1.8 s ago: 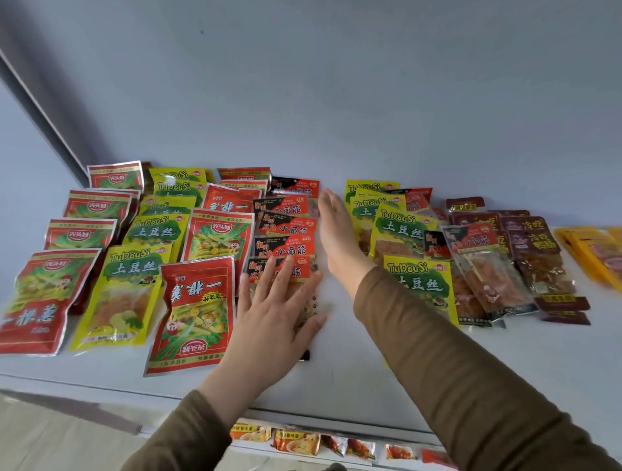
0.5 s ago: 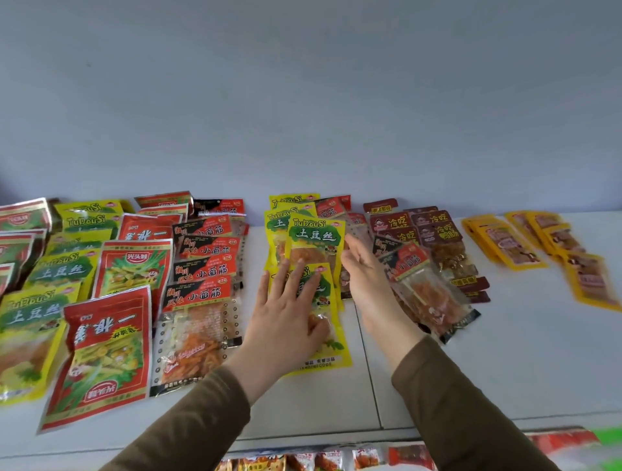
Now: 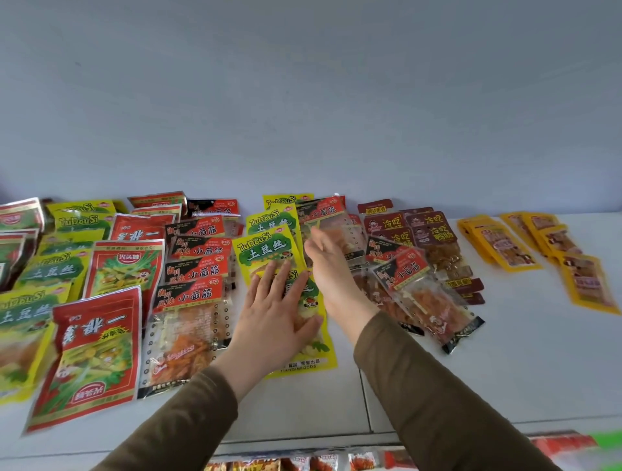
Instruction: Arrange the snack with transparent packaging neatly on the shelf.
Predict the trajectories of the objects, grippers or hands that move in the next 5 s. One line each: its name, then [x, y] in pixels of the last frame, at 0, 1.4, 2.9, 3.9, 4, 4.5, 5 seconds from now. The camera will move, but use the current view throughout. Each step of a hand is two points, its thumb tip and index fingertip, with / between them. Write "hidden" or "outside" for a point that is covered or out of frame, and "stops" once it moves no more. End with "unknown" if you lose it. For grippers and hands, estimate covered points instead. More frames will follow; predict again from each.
yellow-green TuDouSi snack packets: [284, 277] [277, 282] [274, 284] [267, 283] [270, 281] [271, 272] [269, 277]
left hand: [320, 311]/[306, 265] [308, 308]/[285, 256] [275, 249]/[245, 217] [288, 307]/[269, 259] [286, 298]/[267, 252] [284, 268]/[260, 236] [293, 306]/[277, 269]
right hand: [306, 240]/[309, 227] [289, 225]/[305, 223] [282, 220]/[284, 210] [285, 228]/[290, 213] [288, 226]/[294, 214] [288, 234]/[282, 236] [283, 236]/[280, 244]

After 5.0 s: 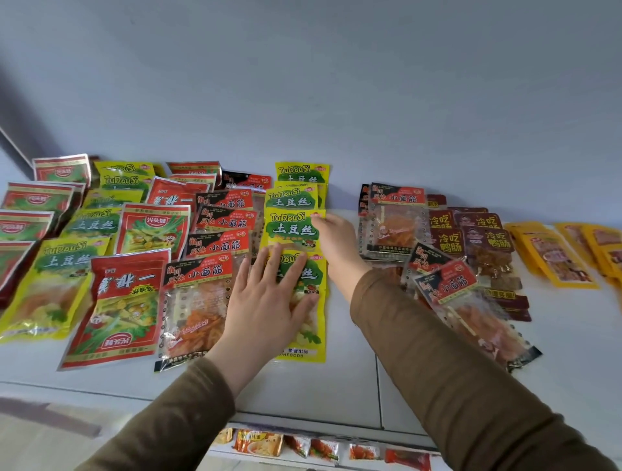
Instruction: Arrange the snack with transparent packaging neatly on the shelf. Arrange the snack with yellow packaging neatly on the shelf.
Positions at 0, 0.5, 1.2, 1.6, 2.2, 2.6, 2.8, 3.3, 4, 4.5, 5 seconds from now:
row of clear snack packets with red-black tops: [435, 275] [435, 275] [432, 286] [439, 295] [408, 274] [397, 266] [395, 263] [390, 258] [390, 274] [389, 269] [376, 271]
bunch of brown snack packets: [444, 232] [444, 232] [444, 232] [444, 232] [444, 232] [444, 232] [444, 232] [444, 232] [444, 232] [488, 256] [525, 243]
left hand: [316, 289]/[303, 250] [312, 284]/[300, 237] [424, 316]/[403, 263] [455, 315]/[410, 244] [393, 261]/[363, 242] [427, 301]/[401, 254] [430, 300]/[397, 253] [425, 298]/[391, 252] [417, 308]/[392, 264] [417, 306]/[397, 259] [404, 294]/[373, 240]
right hand: [313, 218]/[308, 226] [312, 207]/[330, 195] [465, 279]/[475, 265] [469, 298]/[474, 275] [429, 265]/[437, 244] [441, 229]/[448, 211] [428, 212]/[440, 192] [413, 193]/[413, 187] [432, 204]/[402, 219] [432, 201]/[404, 222] [415, 198]/[394, 213]

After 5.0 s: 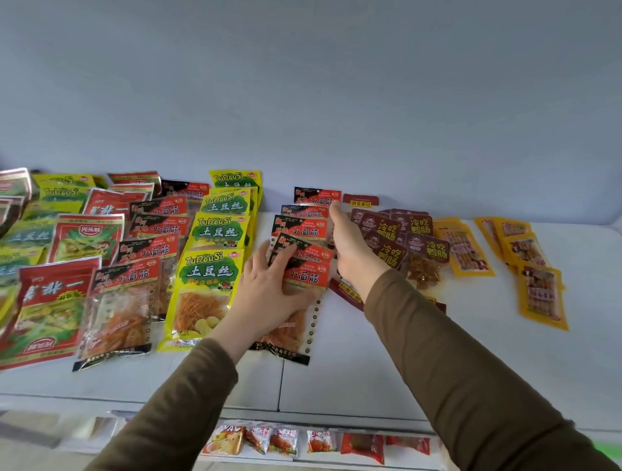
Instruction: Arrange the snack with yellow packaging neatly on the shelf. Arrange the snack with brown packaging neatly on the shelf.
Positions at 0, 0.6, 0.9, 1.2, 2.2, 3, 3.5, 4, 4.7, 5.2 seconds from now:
row of clear snack packets with red-black tops: [299, 269] [293, 268] [291, 267] [290, 267] [286, 265] [282, 269] [275, 266] stops
bunch of brown snack packets: [377, 248] [377, 248] [377, 248] [377, 248] [377, 248] [377, 248] [377, 258] [394, 250] [391, 254] [373, 259]
left hand: [317, 289]/[293, 240] [313, 278]/[281, 237] [320, 281]/[300, 240] [318, 284]/[298, 243] [299, 305]/[287, 261] [292, 304]/[279, 258] [367, 269]/[362, 229] [384, 269]/[378, 239] [389, 269]/[365, 232] [385, 278]/[360, 240]
right hand: [332, 200]/[322, 214] [310, 204]/[316, 207] [308, 206]/[309, 211] [290, 203]/[295, 210] [313, 199]/[307, 208] [302, 223]/[311, 211] [406, 226]/[409, 219] [380, 216]/[374, 218] [370, 212]/[371, 218] [357, 204]/[347, 207]

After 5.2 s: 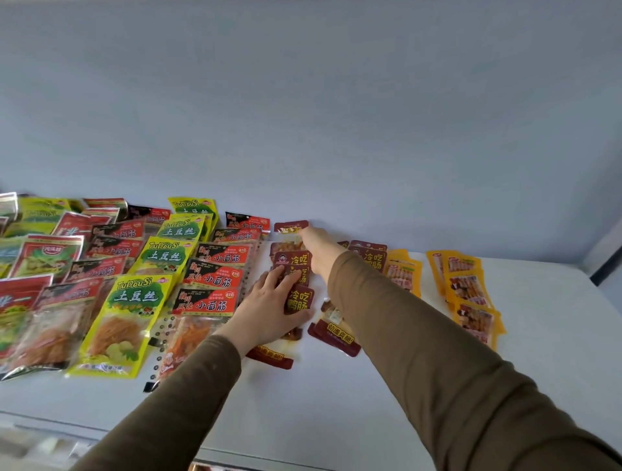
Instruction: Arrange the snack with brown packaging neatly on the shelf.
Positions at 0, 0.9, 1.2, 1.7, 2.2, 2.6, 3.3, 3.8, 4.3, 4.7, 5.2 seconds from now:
bunch of brown snack packets: [290, 289] [284, 292] [285, 294] [280, 295] [278, 300] [279, 303] [273, 306] [268, 306] stops
bunch of small yellow snack packets: [402, 274] [402, 274] [402, 274] [402, 274] [402, 274] [402, 274] [402, 274] [401, 283] [400, 291] [410, 295] [431, 277]
bunch of small yellow snack packets: [469, 296] [469, 296] [469, 296] [469, 296] [469, 296] [469, 296] [469, 296] [462, 299] [468, 300] [491, 295] [491, 295]
left hand: [314, 309]/[299, 268] [299, 307]/[280, 265] [294, 331]/[278, 284] [296, 316]/[282, 266] [289, 317]/[279, 271] [284, 340]/[277, 292] [279, 341]/[274, 291] [313, 304]/[307, 256] [372, 289]/[367, 261] [365, 289]/[353, 261] [357, 290]/[330, 259]
right hand: [299, 234]/[295, 235] [292, 251]/[295, 242] [298, 249]/[298, 244] [289, 255]/[300, 238] [288, 250]/[294, 243] [294, 248]/[305, 242] [285, 250]/[302, 234] [380, 245]/[375, 234] [379, 270]/[373, 258] [384, 275]/[382, 258] [373, 248]/[375, 242]

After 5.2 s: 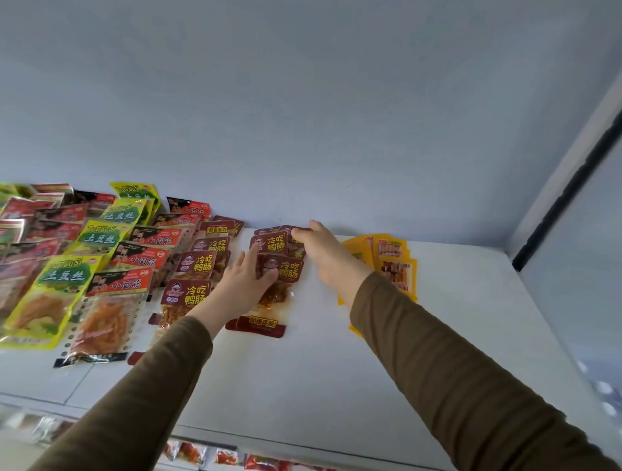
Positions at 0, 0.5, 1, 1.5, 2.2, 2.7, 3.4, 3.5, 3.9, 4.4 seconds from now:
bunch of brown snack packets: [272, 277] [275, 286] [272, 290] [273, 290] [263, 283] [263, 283] [258, 282] [257, 284] [252, 286] [248, 287]
left hand: [278, 270]/[259, 242] [287, 298]/[268, 255] [286, 289]/[256, 239] [287, 308]/[273, 258] [275, 304]/[249, 267] [274, 302]/[248, 267] [272, 318]/[257, 277] [275, 325]/[264, 283] [268, 322]/[266, 279] [271, 314]/[278, 287]
right hand: [292, 230]/[303, 225] [284, 228]/[294, 232] [278, 233]/[281, 235] [285, 241]/[281, 238] [262, 240]/[263, 237] [258, 242]/[274, 230] [269, 233]/[266, 234] [269, 230]/[268, 232] [272, 240]/[271, 229] [252, 234]/[251, 223]

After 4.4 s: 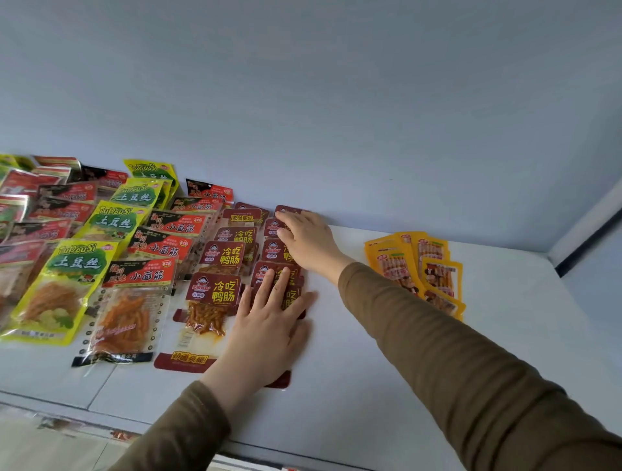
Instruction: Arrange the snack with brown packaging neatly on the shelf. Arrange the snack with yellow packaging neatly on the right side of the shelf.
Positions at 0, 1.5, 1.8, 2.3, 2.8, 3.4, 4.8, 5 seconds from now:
bunch of small yellow snack packets: [392, 262] [401, 267] [388, 268] [360, 278] [352, 289] [340, 265] [330, 287] [327, 289]
bunch of small yellow snack packets: [438, 276] [437, 304] [441, 307] [465, 294] stops
left hand: [309, 316]/[314, 286] [418, 268]/[414, 239] [409, 280]/[406, 258] [375, 282]/[373, 238] [376, 314]/[362, 262] [366, 286]/[346, 239] [345, 319]/[333, 261] [337, 324]/[334, 270]
right hand: [283, 226]/[280, 213] [426, 249]/[411, 239] [415, 261]/[408, 250] [402, 240]/[398, 226] [359, 240]/[361, 254] [343, 226]/[343, 225] [345, 237]/[340, 220] [339, 244]/[331, 229]

